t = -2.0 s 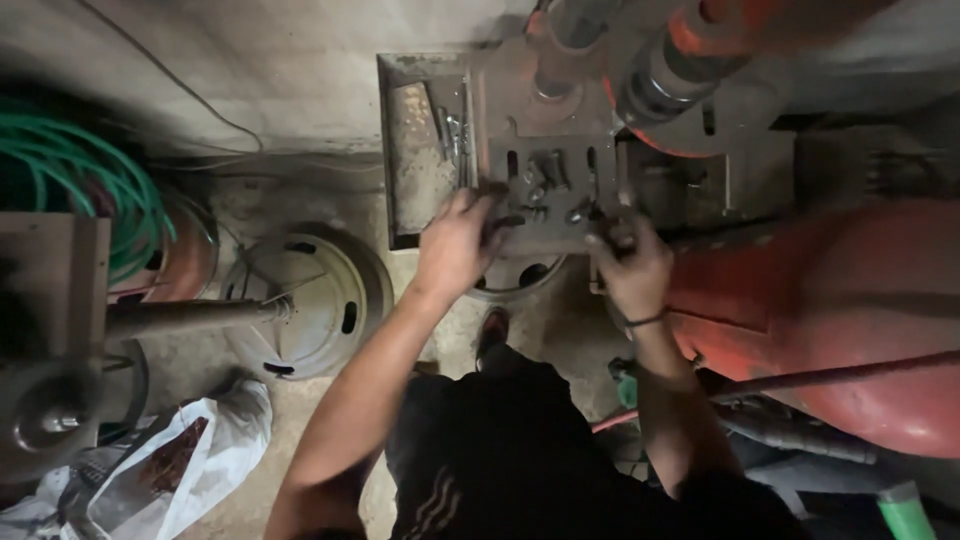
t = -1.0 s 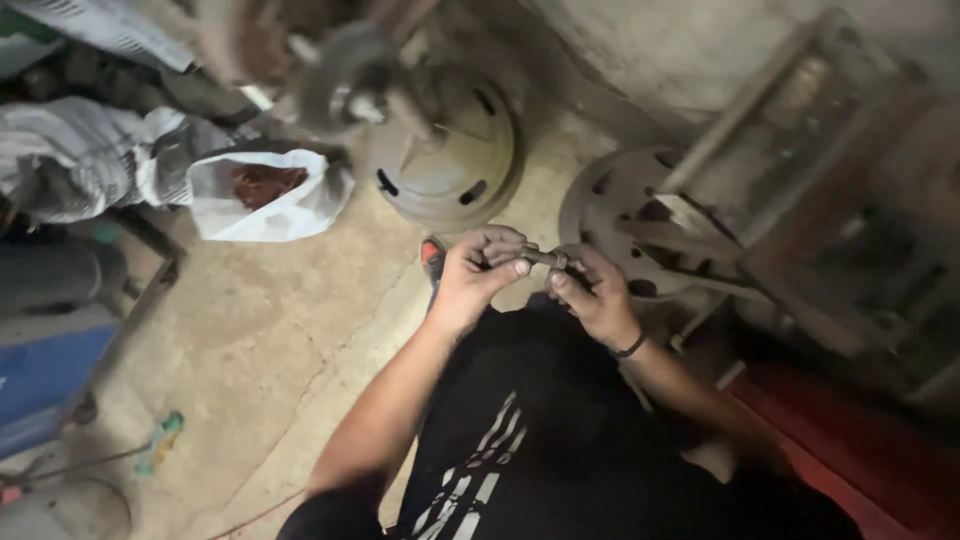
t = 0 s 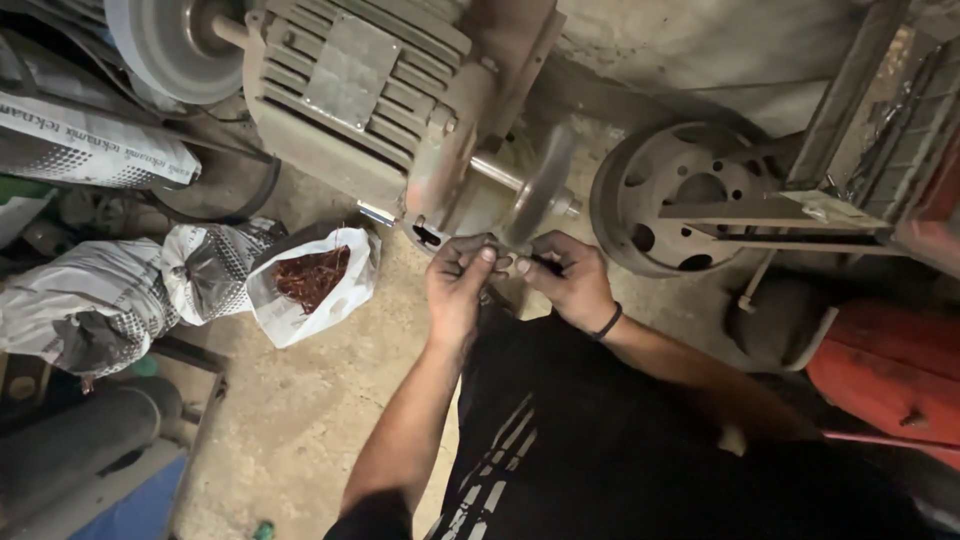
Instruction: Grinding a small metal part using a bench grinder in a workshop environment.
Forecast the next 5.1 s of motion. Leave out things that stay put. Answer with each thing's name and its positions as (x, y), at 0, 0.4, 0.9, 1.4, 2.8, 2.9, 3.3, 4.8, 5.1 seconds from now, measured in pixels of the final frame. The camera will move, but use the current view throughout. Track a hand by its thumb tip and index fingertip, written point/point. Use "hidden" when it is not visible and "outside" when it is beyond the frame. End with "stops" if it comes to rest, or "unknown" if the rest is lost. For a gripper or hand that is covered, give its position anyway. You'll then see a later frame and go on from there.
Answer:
steel bolt: (511, 260) (532, 257) (526, 255) (516, 255) (517, 249) (516, 248) (532, 252) (518, 252) (514, 252)
left hand: (490, 250)/(488, 242) (514, 247)/(511, 247) (502, 247)/(501, 243) (494, 249)/(490, 241) (497, 248)/(498, 243) (494, 247)/(496, 243) (522, 257)/(521, 249) (499, 250)/(503, 247) (501, 252)/(502, 247)
right hand: (517, 261)/(527, 247) (538, 266)/(550, 250) (532, 262)/(540, 247) (524, 259)/(534, 248) (519, 254)/(530, 257) (521, 255)/(531, 256) (551, 257)/(554, 248) (525, 257)/(528, 251) (525, 257)/(530, 252)

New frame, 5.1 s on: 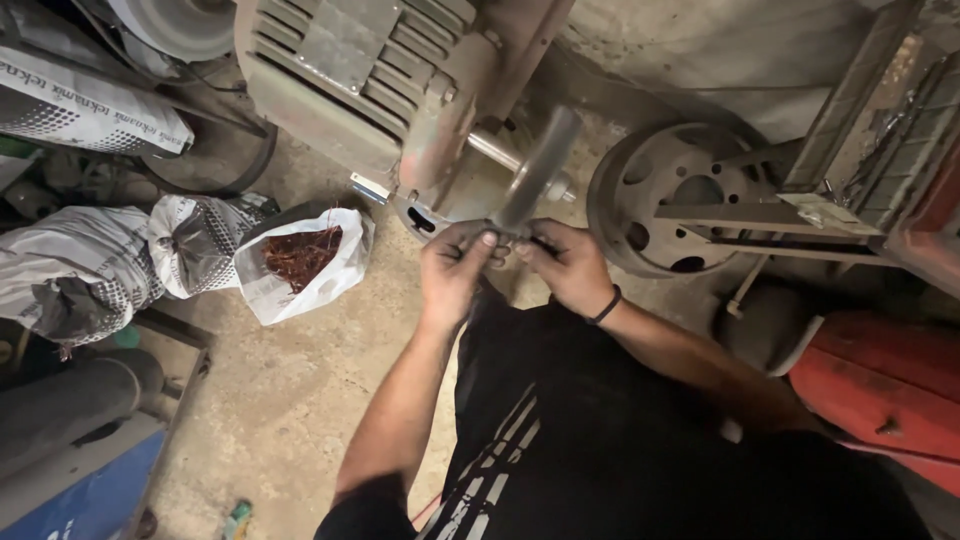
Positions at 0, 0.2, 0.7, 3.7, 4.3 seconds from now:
steel bolt: (507, 235) (520, 237) (512, 236) hidden (541, 243)
left hand: (493, 234)/(495, 229) (502, 236)/(505, 229) (496, 230)/(500, 228) (759, 282)/(745, 281) (536, 237)/(537, 237)
right hand: (517, 240)/(523, 237) (525, 243)/(534, 232) (521, 244)/(528, 237) (755, 248)/(738, 254) (556, 245)/(556, 262)

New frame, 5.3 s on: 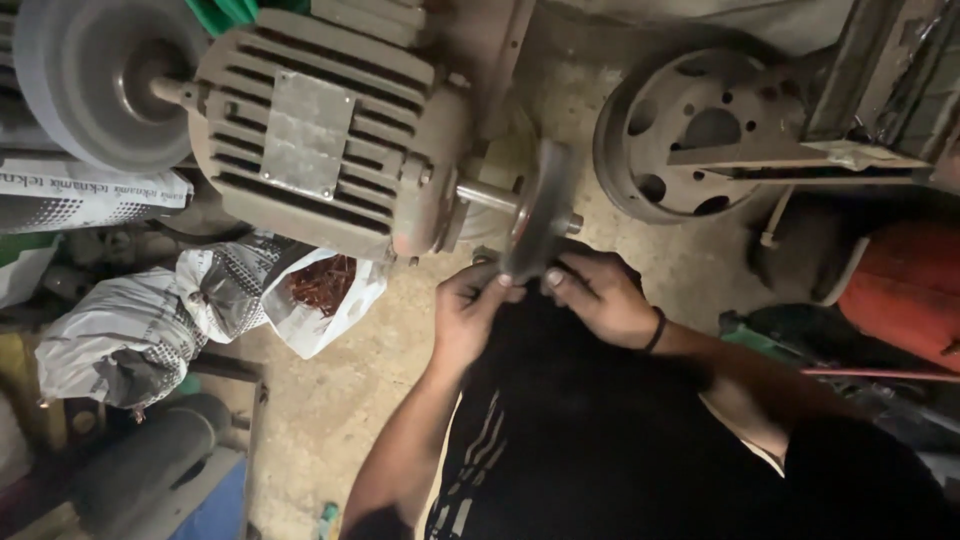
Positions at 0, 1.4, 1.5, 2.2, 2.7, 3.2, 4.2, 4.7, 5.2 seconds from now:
left hand: (508, 274)/(517, 271) (491, 271)/(496, 266) (494, 270)/(497, 262) (508, 273)/(513, 264) (495, 270)/(499, 264) (499, 278)/(503, 266) (517, 278)/(518, 265) (500, 275)/(501, 264) (522, 278)/(524, 268)
right hand: (552, 270)/(551, 295) (536, 259)/(554, 298) (540, 261)/(554, 293) (539, 281)/(545, 266) (522, 278)/(529, 268) (535, 275)/(540, 267) (546, 282)/(555, 258) (535, 284)/(542, 261) (551, 284)/(560, 258)

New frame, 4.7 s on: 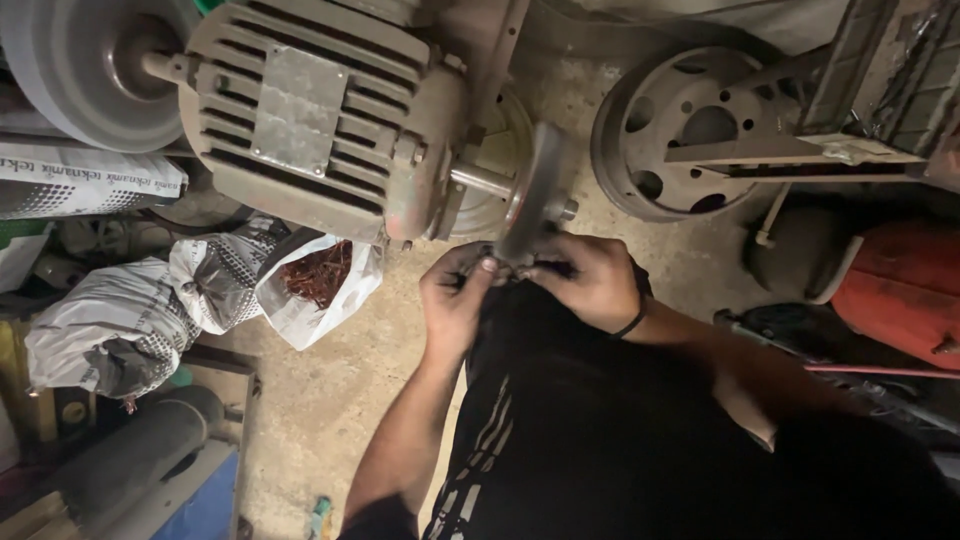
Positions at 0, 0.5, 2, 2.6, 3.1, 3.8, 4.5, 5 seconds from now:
steel bolt: (513, 268) (533, 259) (509, 278) (521, 274) stops
left hand: (490, 260)/(491, 250) (513, 263)/(514, 254) (513, 286)/(506, 264) (517, 278)/(516, 258) stops
right hand: (524, 269)/(532, 246) (540, 269)/(550, 244) (512, 289)/(513, 264) (536, 283)/(536, 273) (533, 275)/(530, 268) (537, 259)/(540, 294) (531, 248)/(551, 287) (537, 258)/(543, 288)

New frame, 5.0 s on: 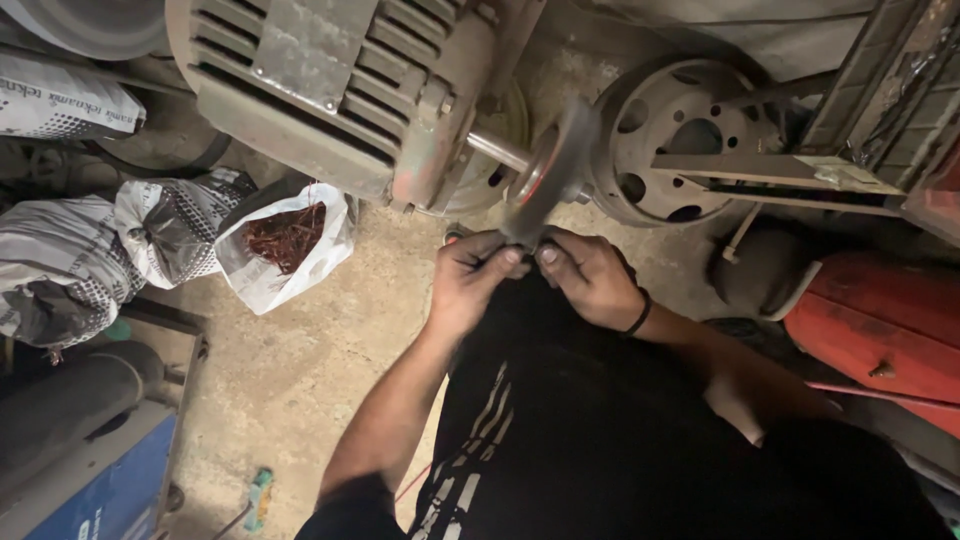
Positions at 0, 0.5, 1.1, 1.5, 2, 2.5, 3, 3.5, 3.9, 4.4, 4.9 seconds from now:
steel bolt: (528, 251) (527, 249) (530, 244) (529, 249) (526, 246) (525, 243) (523, 241) (520, 241) (530, 241) (525, 242) (513, 295)
left hand: (521, 251)/(523, 244) (522, 257)/(523, 242) (524, 248)/(518, 242) (518, 250)/(517, 239) (518, 251)/(516, 239) (519, 246)/(512, 235) (531, 247)/(533, 247) (517, 238)/(514, 244) (524, 240)/(517, 254) (529, 239)/(523, 250) (528, 306)/(523, 281)
right hand: (547, 239)/(546, 272) (545, 238)/(551, 278) (539, 225)/(548, 272) (549, 234)/(545, 270) (544, 232)/(545, 275) (530, 232)/(544, 263) (527, 245)/(516, 276) (523, 245)/(512, 270) (533, 247)/(514, 262) (533, 248)/(512, 261) (518, 278)/(514, 304)

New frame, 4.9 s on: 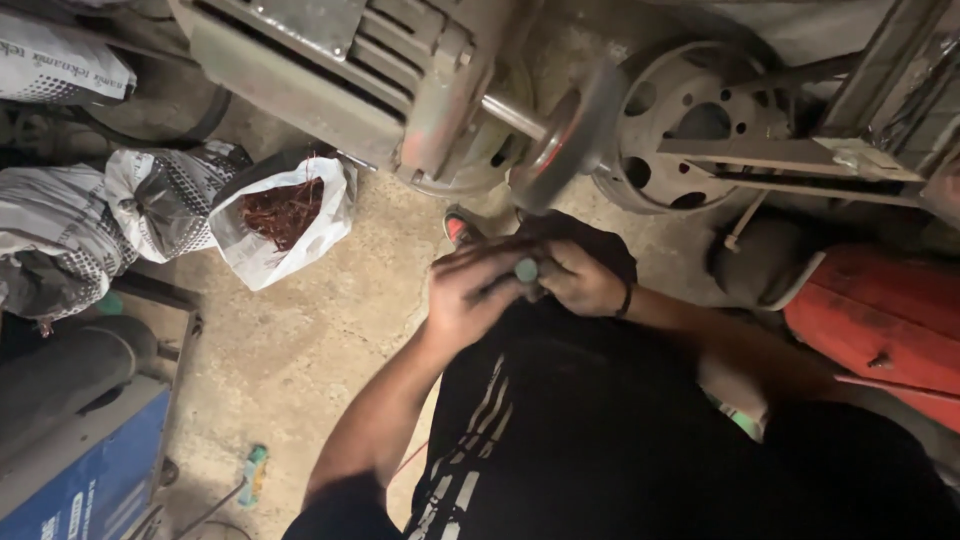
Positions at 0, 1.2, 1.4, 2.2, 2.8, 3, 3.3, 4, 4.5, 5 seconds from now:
steel bolt: (526, 272) (753, 288) outside outside hidden hidden hidden hidden hidden hidden
steel bolt: hidden hidden hidden outside (951, 223) (837, 231) (605, 287) (529, 249) (530, 227) (531, 222)
left hand: (543, 283)/(539, 257) (696, 283)/(691, 266) (820, 283)/(812, 275) outside outside (881, 260)/(897, 241) (614, 289)/(603, 250) (515, 249)/(508, 230) (511, 227)/(499, 212) (517, 223)/(500, 211)
right hand: (530, 255)/(525, 281) (747, 286)/(752, 274) (948, 276)/outside outside (938, 251)/(918, 233) (806, 226)/(804, 222) (611, 293)/(594, 264) (542, 273)/(543, 239) (541, 232)/(540, 218) (542, 226)/(537, 214)

